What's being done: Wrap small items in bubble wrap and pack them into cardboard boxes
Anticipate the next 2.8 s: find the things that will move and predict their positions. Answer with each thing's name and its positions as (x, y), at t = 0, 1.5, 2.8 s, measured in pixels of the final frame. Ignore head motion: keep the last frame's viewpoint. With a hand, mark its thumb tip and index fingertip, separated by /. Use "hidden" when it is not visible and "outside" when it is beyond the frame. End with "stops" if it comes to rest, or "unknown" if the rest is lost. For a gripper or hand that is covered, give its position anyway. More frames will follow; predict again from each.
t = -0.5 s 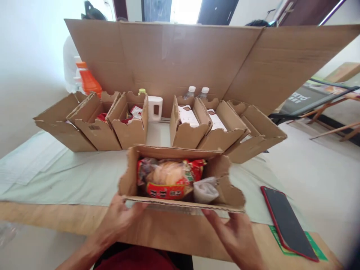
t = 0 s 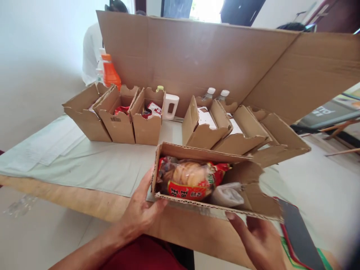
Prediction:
cardboard box with cracker bag: (204, 184) (173, 140) (171, 113)
left hand: (166, 194)/(158, 166) (180, 194)/(174, 164) (127, 182)/(131, 170)
right hand: (228, 205)/(228, 195) (187, 151)/(182, 146) (157, 128)/(155, 128)

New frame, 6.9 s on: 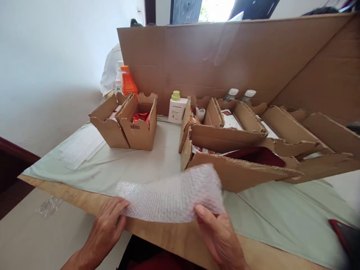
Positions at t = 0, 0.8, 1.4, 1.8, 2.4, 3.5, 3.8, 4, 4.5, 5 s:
bubble wrap sheet: (172, 197) (202, 201) (202, 200) (197, 208) (172, 204) (164, 182) (163, 184) (163, 184) (164, 186) (160, 189)
left hand: (120, 208)/(129, 205) (170, 197)/(179, 196) (157, 191)/(160, 185) (144, 188)/(146, 187) (151, 193)/(168, 187) (154, 213)/(161, 201) (154, 202)/(158, 192) (158, 211)/(161, 197) (159, 206)/(161, 191) (152, 196)/(151, 182)
right hand: (198, 204)/(194, 202) (192, 212)/(183, 203) (248, 211)/(246, 205) (237, 228)/(237, 222) (184, 250)/(177, 239) (176, 207)/(168, 205) (180, 208)/(175, 199) (174, 208)/(167, 204) (174, 207)/(168, 199) (169, 202)/(164, 195)

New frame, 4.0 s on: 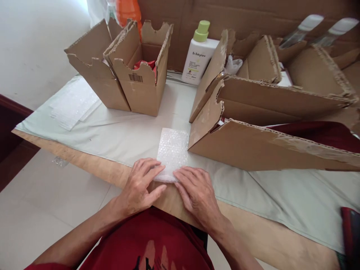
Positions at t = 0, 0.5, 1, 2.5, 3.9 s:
cardboard box with maroon and white pouch: (270, 129) (270, 129) (270, 129) (285, 144) hidden
bubble wrap sheet: (172, 156) (172, 159) (166, 161) (349, 158) hidden
left hand: (162, 181)/(166, 168) (164, 176)/(167, 162) (156, 165)/(156, 151) (223, 156)/(253, 158) unknown
right hand: (179, 180)/(173, 175) (180, 179)/(174, 171) (175, 174)/(170, 165) outside/(337, 150) unknown

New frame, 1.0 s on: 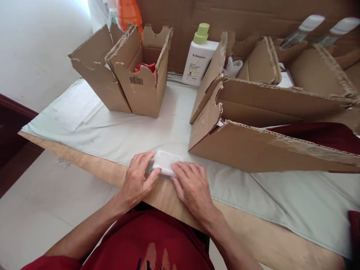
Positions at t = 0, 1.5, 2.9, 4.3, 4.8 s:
cardboard box with maroon and white pouch: (270, 132) (283, 147) hidden (167, 110) (191, 77)
bubble wrap sheet: (166, 163) (350, 160) hidden (181, 116) (198, 75)
left hand: (156, 167)/(156, 152) (222, 158)/(251, 160) unknown
right hand: (175, 175)/(170, 167) outside/(335, 152) unknown

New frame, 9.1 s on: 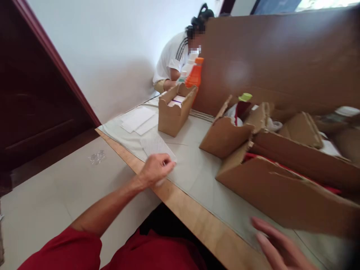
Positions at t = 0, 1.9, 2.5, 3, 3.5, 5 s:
bubble wrap sheet: (157, 150) (256, 231) (203, 185) (202, 172) (199, 171) (200, 175)
left hand: (173, 162)/(170, 168) (210, 192)/(212, 196) (202, 158)/(210, 149) (182, 185)/(188, 178) (183, 182)/(189, 168) (181, 179)/(180, 170)
right hand: (247, 227)/(241, 217) (302, 262)/(293, 257) (199, 231)/(192, 212) (217, 217)/(212, 198) (201, 196)/(193, 190) (208, 185)/(202, 180)

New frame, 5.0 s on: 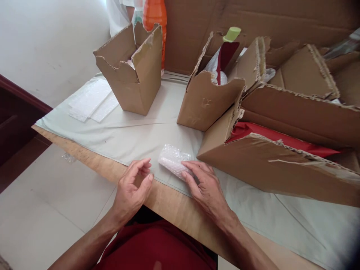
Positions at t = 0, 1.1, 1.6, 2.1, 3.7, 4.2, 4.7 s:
cardboard box with red snack bags: (284, 150) (296, 165) (299, 167) (322, 157) hidden (166, 125) (160, 110)
bubble wrap sheet: (175, 161) hidden hidden (247, 140) hidden (157, 97) (159, 85)
left hand: (151, 173)/(151, 160) (233, 166)/(263, 173) (225, 169)/(253, 172) (218, 168)/(214, 130) unknown

